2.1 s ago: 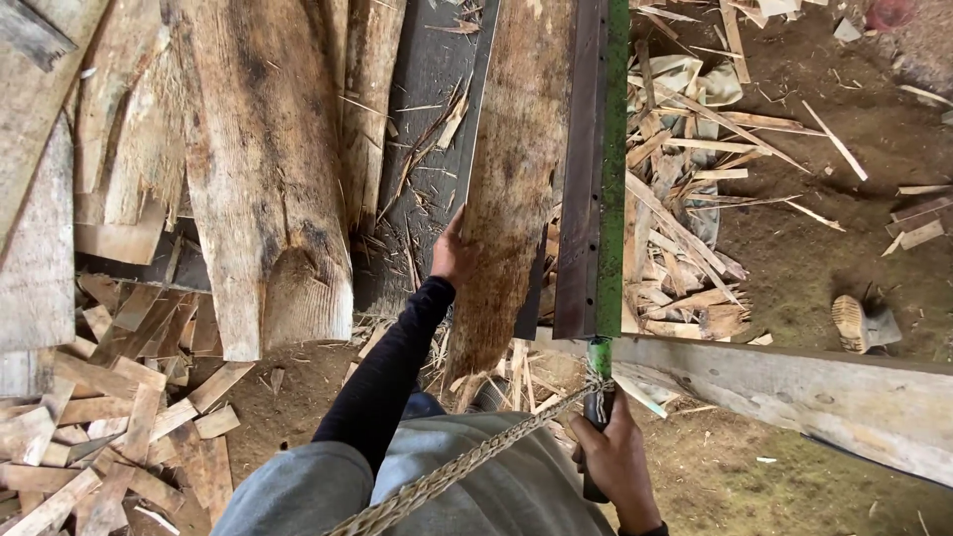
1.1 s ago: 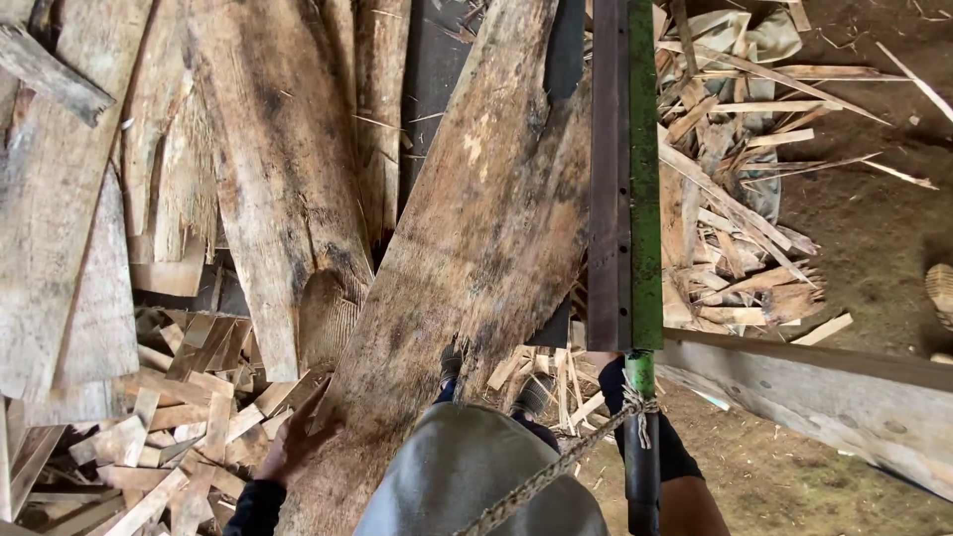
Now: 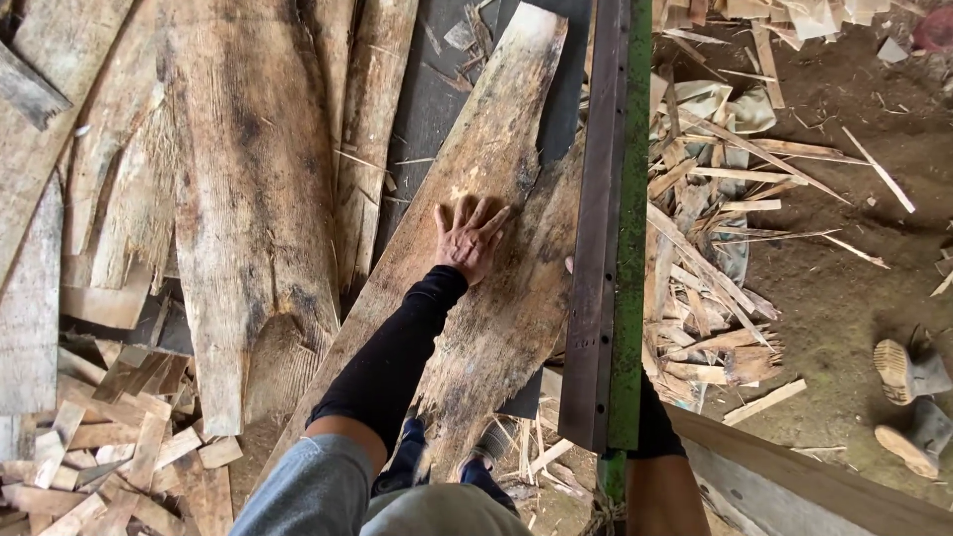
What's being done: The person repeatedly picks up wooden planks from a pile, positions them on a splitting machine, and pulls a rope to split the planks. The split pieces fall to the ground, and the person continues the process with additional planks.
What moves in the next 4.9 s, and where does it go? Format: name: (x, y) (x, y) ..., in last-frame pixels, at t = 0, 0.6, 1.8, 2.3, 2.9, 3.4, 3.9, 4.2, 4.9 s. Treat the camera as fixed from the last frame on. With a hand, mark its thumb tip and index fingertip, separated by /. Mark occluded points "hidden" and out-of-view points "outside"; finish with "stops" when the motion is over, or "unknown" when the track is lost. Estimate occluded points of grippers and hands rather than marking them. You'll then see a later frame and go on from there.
long brown mottled plank: (432, 243) (421, 259) (373, 376) (435, 306) (523, 258) (533, 217) (541, 212) (536, 210) (533, 226)
short pale plank with dark stains: (524, 290) (730, 264) (162, 201) (192, 260) stops
green cutter blade lever with handle: (610, 238) (601, 240) (601, 240) (636, 205) (621, 214) (611, 216) (616, 235) (615, 242) (593, 235)
braided rope: (574, 535) (567, 534) (567, 534) (489, 532) outside outside outside outside outside
left hand: (501, 234)/(508, 206) (497, 235)/(500, 207) (282, 372)/(248, 352) (304, 417)/(333, 406) (471, 424)/(458, 384) (496, 374)/(473, 328) (508, 341)/(485, 297) (507, 335)/(484, 292) (507, 333)/(485, 288)
right hand: (628, 314)/(631, 311) (676, 319)/(682, 322) (567, 300)/(578, 229) (636, 520)/(611, 500) (593, 531)/(620, 491) (592, 531)/(615, 492) (590, 533)/(626, 490) (595, 531)/(629, 491) (550, 485)/(569, 466)

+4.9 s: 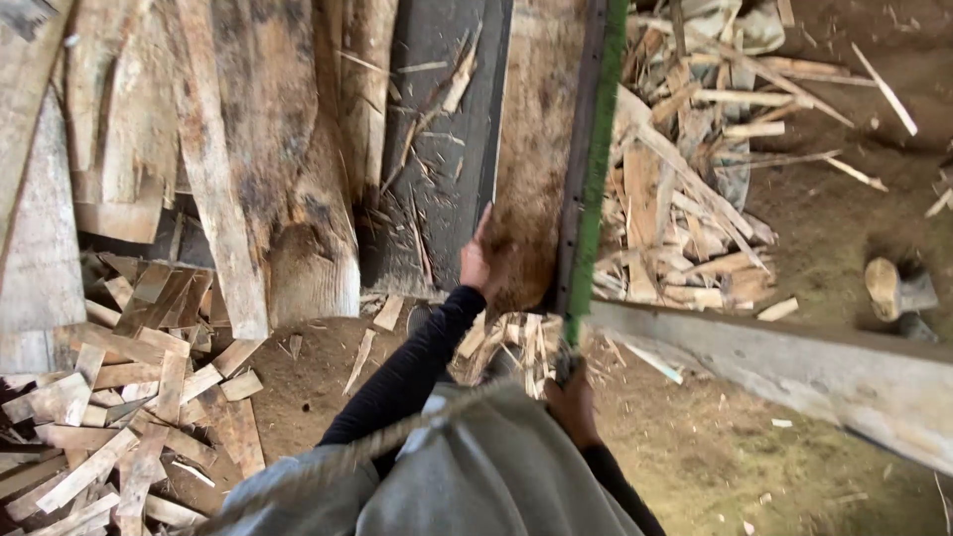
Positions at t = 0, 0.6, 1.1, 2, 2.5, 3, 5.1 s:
long brown mottled plank: (533, 127) (533, 90) (491, 112) (270, 171) (278, 211) (292, 216) outside
green cutter blade lever with handle: (593, 149) (622, 106) (631, 110) (620, 164) (625, 172) (643, 184) (638, 160)
braided rope: (387, 439) (424, 409) (361, 413) (492, 458) (511, 480) (555, 487) hidden
left hand: (509, 248)/(486, 205) (489, 218)/(495, 216) (467, 233)/(465, 230) (432, 209)/(430, 201) (415, 238)/(417, 232) (415, 245)/(413, 239) (37, 520)/outside
right hand: (553, 388)/(570, 373) (575, 393)/(598, 384) (578, 408)/(609, 382) (587, 418)/(623, 394) (598, 434)/(628, 401) (613, 432)/(644, 400) (666, 340)/(676, 347)

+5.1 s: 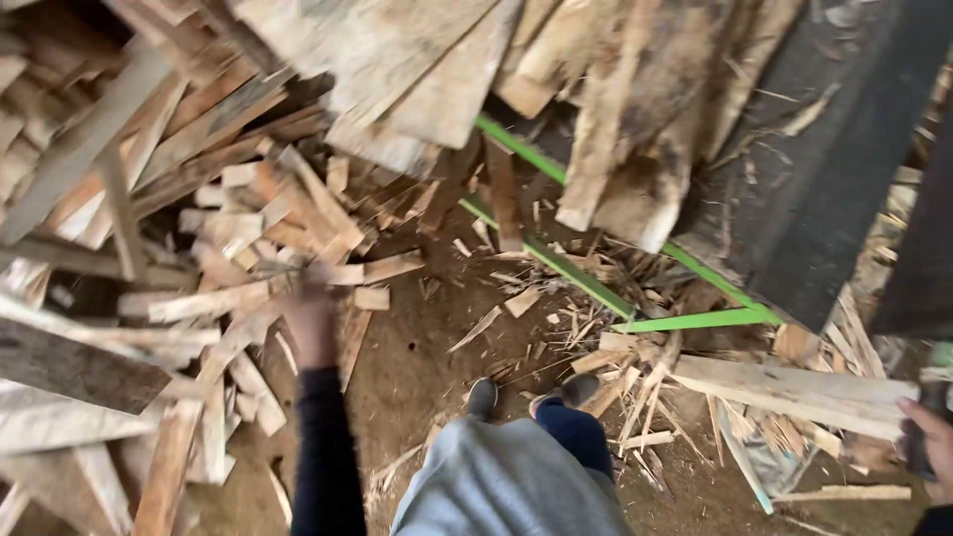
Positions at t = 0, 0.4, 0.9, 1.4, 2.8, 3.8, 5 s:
short pale plank with dark stains: (677, 60) (677, 60) (722, 20) (745, 46) (799, 172) (839, 196) (842, 187)
green cutter blade lever with handle: (923, 246) outside outside (909, 230) outside outside (902, 208)
braided rope: hidden outside (635, 170) (744, 435) (744, 378) (772, 396) (734, 408)
left hand: (320, 300)/(315, 266) (627, 186)/(603, 148) (619, 155)/(595, 114) (668, 123)/(662, 123) (716, 213)/(692, 197) (764, 227)/(760, 214) (785, 210)/(780, 200)
right hand: (892, 402)/(895, 414) (873, 428)/(885, 432) (870, 419)/(880, 419) (799, 453)/(817, 444) (891, 407)/(897, 416) (871, 405)/(899, 403) (819, 416)/(837, 413)

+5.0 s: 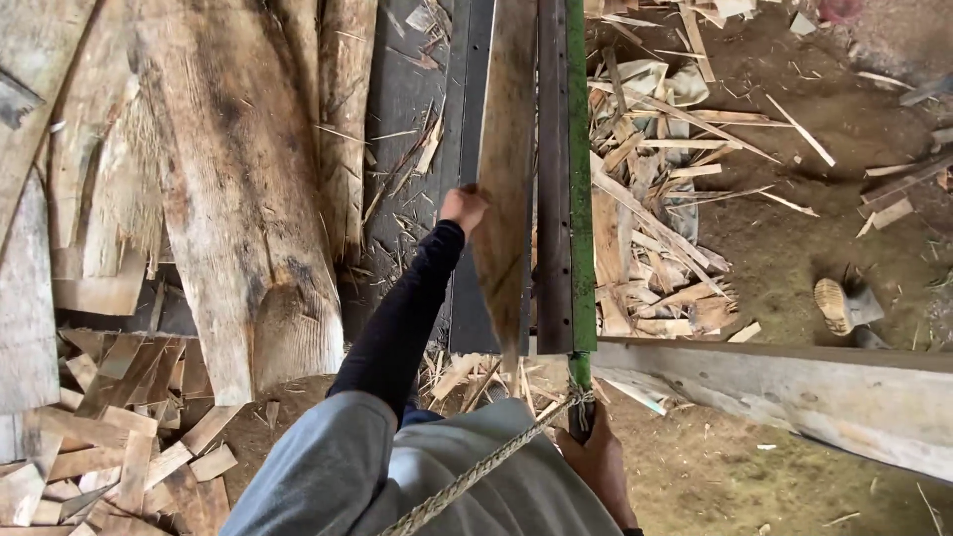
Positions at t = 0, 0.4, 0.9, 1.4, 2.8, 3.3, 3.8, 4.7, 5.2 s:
short pale plank with dark stains: (506, 171) (479, 196) (383, 148) (340, 223) (270, 286) outside outside hidden hidden
green cutter blade lever with handle: (563, 171) (587, 188) (598, 199) (586, 206) (551, 185) (580, 228) (602, 260) (530, 85) (530, 85)
wide tapered pale wood sheet: (30, 112) (30, 112) (30, 112) (30, 112) (30, 112) (30, 112) (30, 112) outside outside
small jagged grey wood scrap: (15, 100) (15, 100) (15, 100) (15, 100) (15, 100) (15, 100) (15, 100) (15, 100) outside
braided rope: (484, 466) (511, 475) (510, 485) (499, 487) (282, 267) hidden hidden hidden hidden
left hand: (491, 199)/(487, 187) (440, 223)/(447, 217) (441, 221)/(445, 214) (453, 259)/(449, 255) (368, 354)/(367, 340) outside outside (37, 323)/outside outside
right hand: (560, 432)/(585, 410) (569, 449)/(602, 417) (577, 443)/(611, 416) (576, 443)/(605, 420) (582, 414)/(603, 404) unknown

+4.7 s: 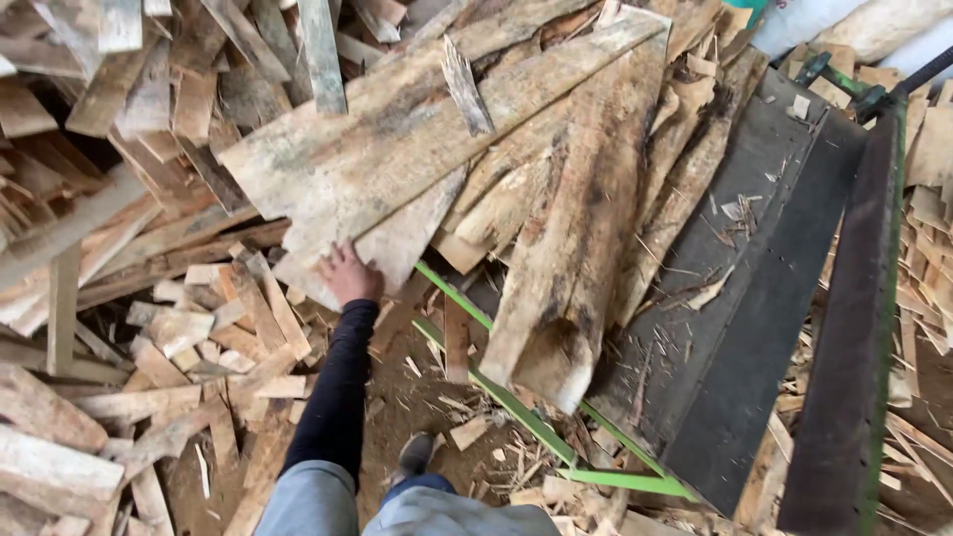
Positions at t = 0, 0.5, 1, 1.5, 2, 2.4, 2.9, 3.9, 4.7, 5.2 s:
wide tapered pale wood sheet: (462, 141) (433, 119) (448, 159) (521, 221) (544, 261) (546, 269) (568, 281) (576, 292) (709, 351) (690, 399)
long narrow pale plank: (395, 112) (380, 85) (362, 112) (426, 194) (453, 227) (461, 232) (470, 230) (500, 233) (497, 256) (533, 262)
small jagged grey wood scrap: (466, 86) (469, 89) (473, 92) (475, 110) (475, 138) (481, 123) (491, 111) (534, 158) stops
left hand: (371, 263)/(342, 229) (337, 250)/(335, 229) (402, 314)/(409, 286) (394, 333)/(370, 303) (426, 331)/(432, 335) (438, 338)/(438, 341) (439, 339)/(435, 343) (530, 282)/(533, 256) (542, 316)/(544, 283) (596, 472)/(583, 422)

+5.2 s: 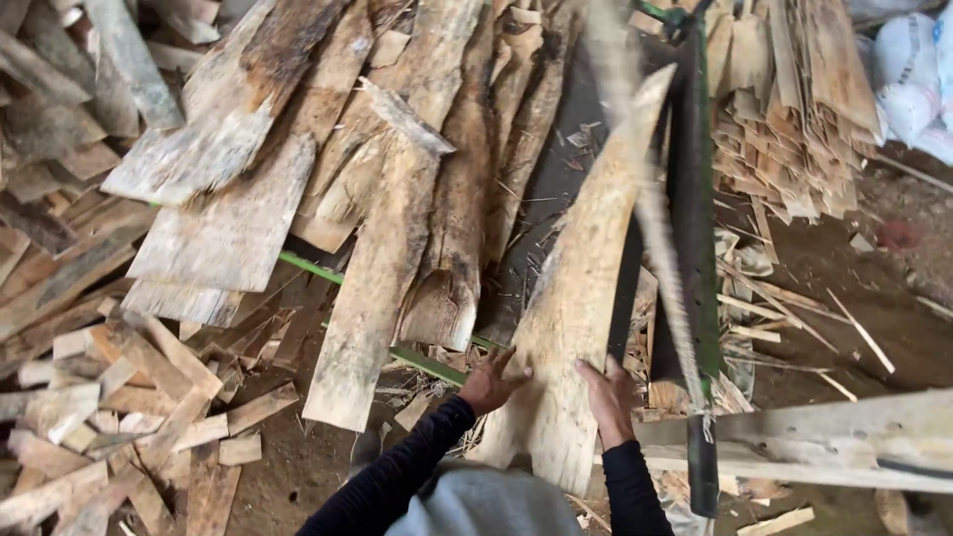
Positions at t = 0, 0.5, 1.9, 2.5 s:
green cutter blade lever with handle: (692, 223) (692, 223) (690, 219) (673, 216)
wide tapered pale wood sheet: (581, 290) (566, 275) (608, 313) (609, 299)
braided rope: (648, 208) (648, 208) (594, 274) (553, 262)
left hand: (532, 387)/(515, 350) (528, 323)/(536, 324) (545, 464)/(532, 432) (563, 427)/(544, 397)
right hand: (577, 360)/(588, 357) (541, 337)/(545, 305) (683, 466)/(691, 450) (680, 456)/(685, 445)

